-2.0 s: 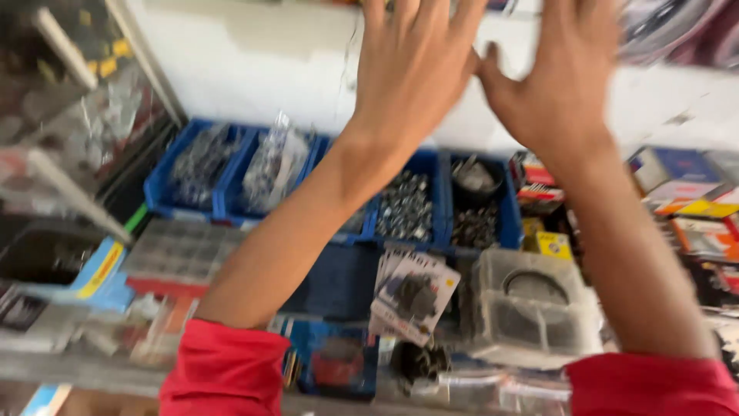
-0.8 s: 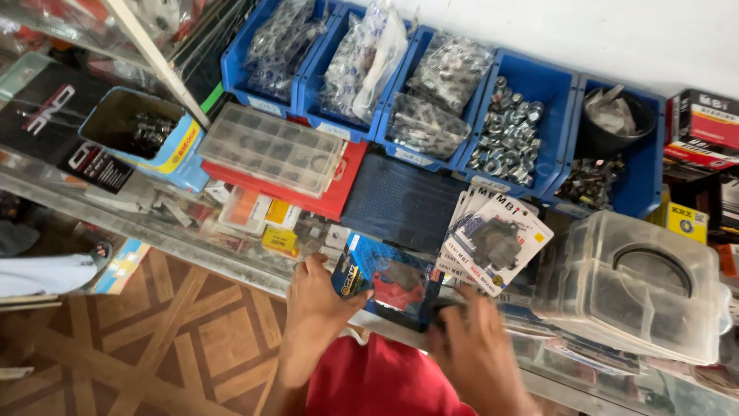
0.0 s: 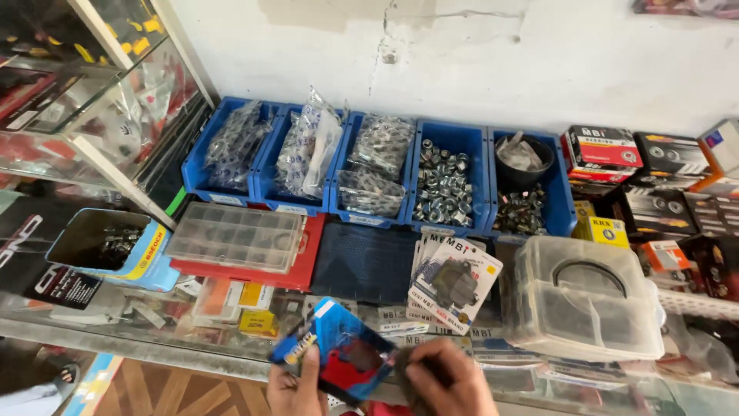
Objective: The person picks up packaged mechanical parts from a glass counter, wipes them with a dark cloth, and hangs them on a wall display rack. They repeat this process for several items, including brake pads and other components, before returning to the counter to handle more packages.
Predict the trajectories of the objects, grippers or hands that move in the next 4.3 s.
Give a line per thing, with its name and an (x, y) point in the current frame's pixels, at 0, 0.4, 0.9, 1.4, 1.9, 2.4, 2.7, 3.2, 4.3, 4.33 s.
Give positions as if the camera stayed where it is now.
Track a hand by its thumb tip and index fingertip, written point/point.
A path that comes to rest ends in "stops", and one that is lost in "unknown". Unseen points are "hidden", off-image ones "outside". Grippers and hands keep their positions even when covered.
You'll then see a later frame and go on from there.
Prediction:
blue blister pack of red brake pads: (337, 352) (356, 287) (388, 289) (387, 282) (364, 296) (333, 305) (343, 313) (377, 305) (414, 310) (414, 301)
dark wiping cloth: (418, 367) (358, 339) (385, 298) (380, 331) (421, 323) (328, 340) (391, 315) (424, 321) (492, 313) (491, 302)
left hand: (314, 353)/(302, 340) (320, 292)/(343, 293) (347, 298)/(386, 283) (324, 276)/(364, 263) (326, 286)/(362, 274) (296, 281)/(334, 277) (312, 275)/(338, 277) (371, 322)/(368, 281) (379, 323)/(366, 295) (378, 320)/(358, 294)
right hand: (414, 373)/(414, 359) (381, 342)/(372, 313) (388, 303)/(381, 286) (372, 349)/(364, 334) (434, 319)/(433, 307) (368, 349)/(363, 336) (415, 323)/(416, 306) (417, 335)/(435, 309) (478, 328)/(462, 310) (483, 318)/(465, 301)

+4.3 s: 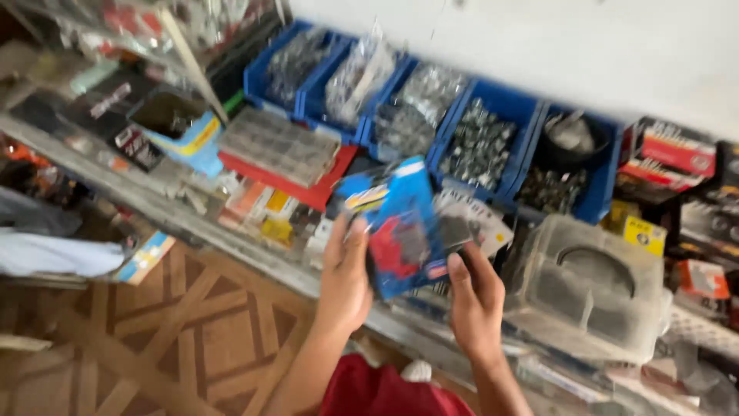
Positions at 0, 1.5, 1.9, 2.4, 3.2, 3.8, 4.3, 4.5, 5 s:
blue blister pack of red brake pads: (395, 229) (229, 198) (226, 202) (342, 271) (395, 285) outside outside outside outside
dark wiping cloth: (454, 233) (117, 145) (167, 185) (282, 223) (482, 359) outside stops
left hand: (357, 235)/(352, 218) (203, 200)/(243, 192) (196, 202)/(237, 196) (320, 265)/(357, 242) (367, 295)/(412, 253) outside outside outside outside
right hand: (454, 260)/(445, 244) (182, 187)/(183, 142) (225, 223)/(221, 191) (331, 250)/(335, 203) (496, 392)/(486, 358) (660, 31)/outside outside outside outside

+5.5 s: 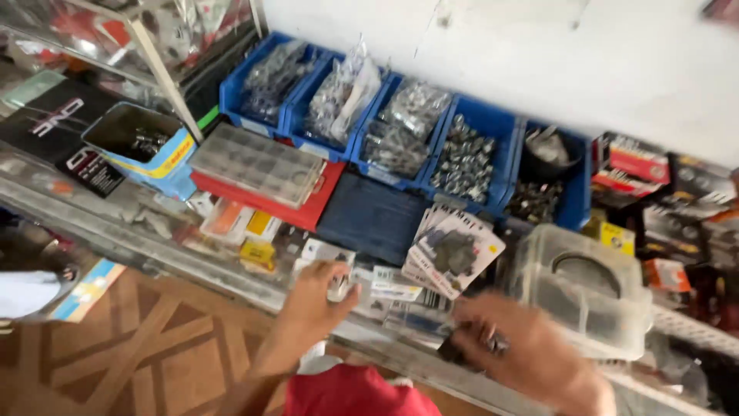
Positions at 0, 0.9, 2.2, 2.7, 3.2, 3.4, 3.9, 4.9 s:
dark wiping cloth: (468, 343) (489, 350) (310, 212) (202, 182) (239, 234) (299, 236) (390, 279) (359, 237)
white MBI brake pad pack: (458, 251) (468, 258) (349, 204) (312, 209) (260, 196) (298, 224) (400, 283) (353, 257)
left hand: (357, 291)/(350, 271) (445, 274)/(431, 237) (307, 221)/(325, 200) (263, 233)/(280, 209) (228, 231)/(231, 197) (269, 256)/(281, 231) (385, 317)/(387, 297) (327, 279)/(339, 268)
right hand: (464, 335)/(455, 311) (467, 307)/(472, 289) (344, 247)/(333, 222) (260, 199)/(247, 180) (278, 249)/(264, 231) (328, 244)/(317, 224) (393, 287)/(388, 272) (368, 238)/(360, 224)

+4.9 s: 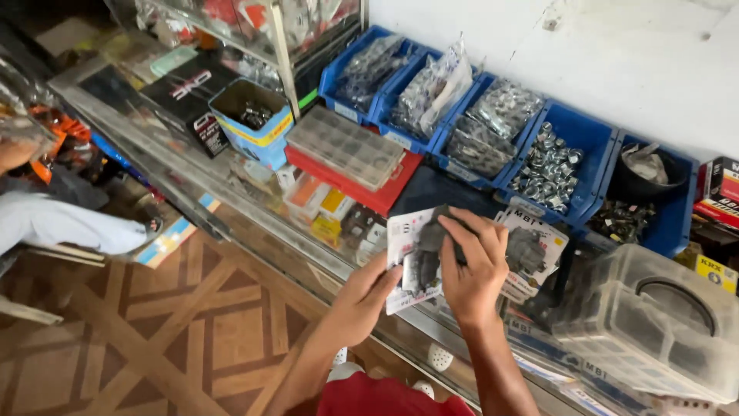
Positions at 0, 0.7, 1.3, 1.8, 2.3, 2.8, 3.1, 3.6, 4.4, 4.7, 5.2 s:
dark wiping cloth: (436, 235) (424, 245) (410, 257) (416, 248) (456, 300) (461, 307) stops
white MBI brake pad pack: (416, 259) (401, 229) (399, 265) (397, 265) (354, 244) (472, 197) outside outside outside outside outside
left hand: (398, 273)/(408, 264) (380, 239)/(387, 214) (382, 253)/(416, 236) (371, 246)/(413, 234) (349, 226)/(372, 199) (465, 199)/(453, 104) outside outside outside outside outside
right hand: (444, 237)/(440, 222) (439, 256)/(433, 238) (405, 297)/(421, 244) (392, 303)/(420, 243) (448, 320)/(441, 300) (477, 249)/(551, 189) (696, 79)/outside outside outside outside outside

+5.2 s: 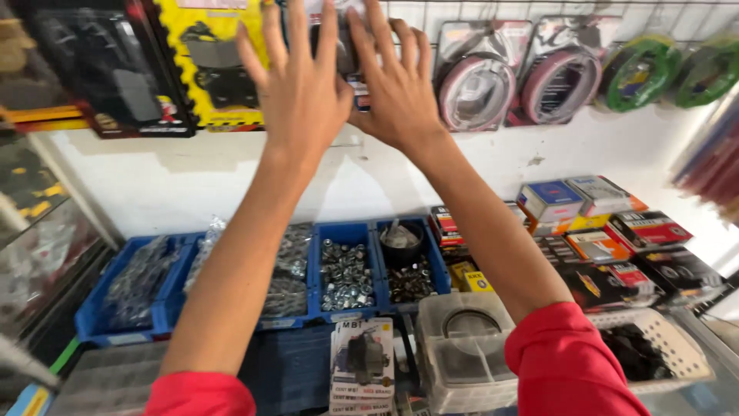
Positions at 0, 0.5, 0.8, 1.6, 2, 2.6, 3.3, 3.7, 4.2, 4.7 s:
dark wiping cloth: outside outside outside outside outside (387, 364) (347, 363) (331, 330) (300, 377) (343, 378)
white MBI brake pad pack: (341, 49) (339, 58) (323, 70) hidden hidden hidden hidden hidden hidden hidden
white MBI brake pad pack: (364, 355) (364, 355) (364, 355) (368, 344) (369, 348) (376, 353) (324, 356) (334, 369) (320, 336) (317, 336)
left hand: (331, 74)/(326, 4) (333, 97)/(322, 27) (330, 230)/(323, 187) (395, 360)/(337, 339) (402, 379)/(342, 356) (391, 393)/(358, 349) (314, 380)/(303, 342) (329, 379)/(321, 337) (266, 389)/(290, 343) (294, 356)/(283, 322)
right hand: (341, 95)/(353, 15) (347, 117)/(352, 36) (374, 224)/(359, 159) outside outside (403, 383)/(413, 372) (360, 374)/(358, 352) (334, 343)/(333, 320) (304, 392)/(298, 374) (353, 386)/(348, 365)

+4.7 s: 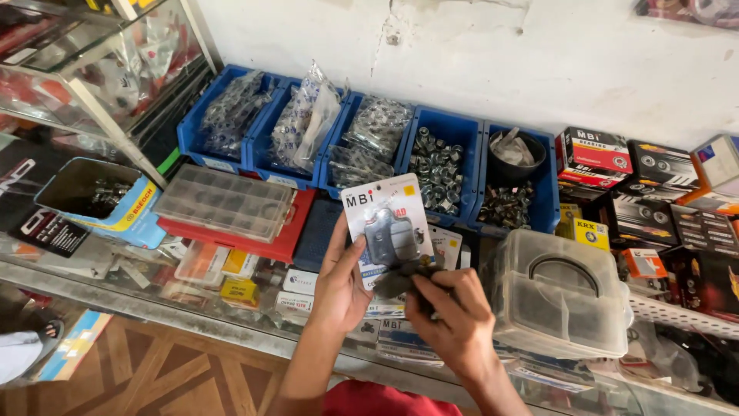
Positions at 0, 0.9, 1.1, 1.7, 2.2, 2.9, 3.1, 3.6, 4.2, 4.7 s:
dark wiping cloth: (404, 284) (397, 240) (418, 231) (390, 296) (405, 237) (384, 239) (367, 268) (373, 302) (311, 277) (355, 288)
white MBI brake pad pack: (389, 233) (413, 269) (406, 273) (387, 246) (409, 274) (380, 250) (360, 243) (356, 252) (344, 263) (355, 263)
left hand: (363, 247)/(359, 208) (395, 282)/(399, 245) (393, 288)/(392, 241) (362, 258)/(368, 225) (396, 274)/(407, 248) (359, 258)/(364, 223) (331, 251)/(346, 221) (367, 267)/(339, 212) (295, 258)/(374, 217) (330, 250)/(388, 218)
right hand: (414, 298)/(417, 279) (403, 254)/(410, 233) (412, 240)/(422, 222) (396, 314)/(396, 297) (413, 242)/(415, 230) (390, 252)/(393, 239) (385, 278)/(386, 263) (394, 290)/(383, 249) (324, 340)/(328, 261) (366, 325)/(361, 281)

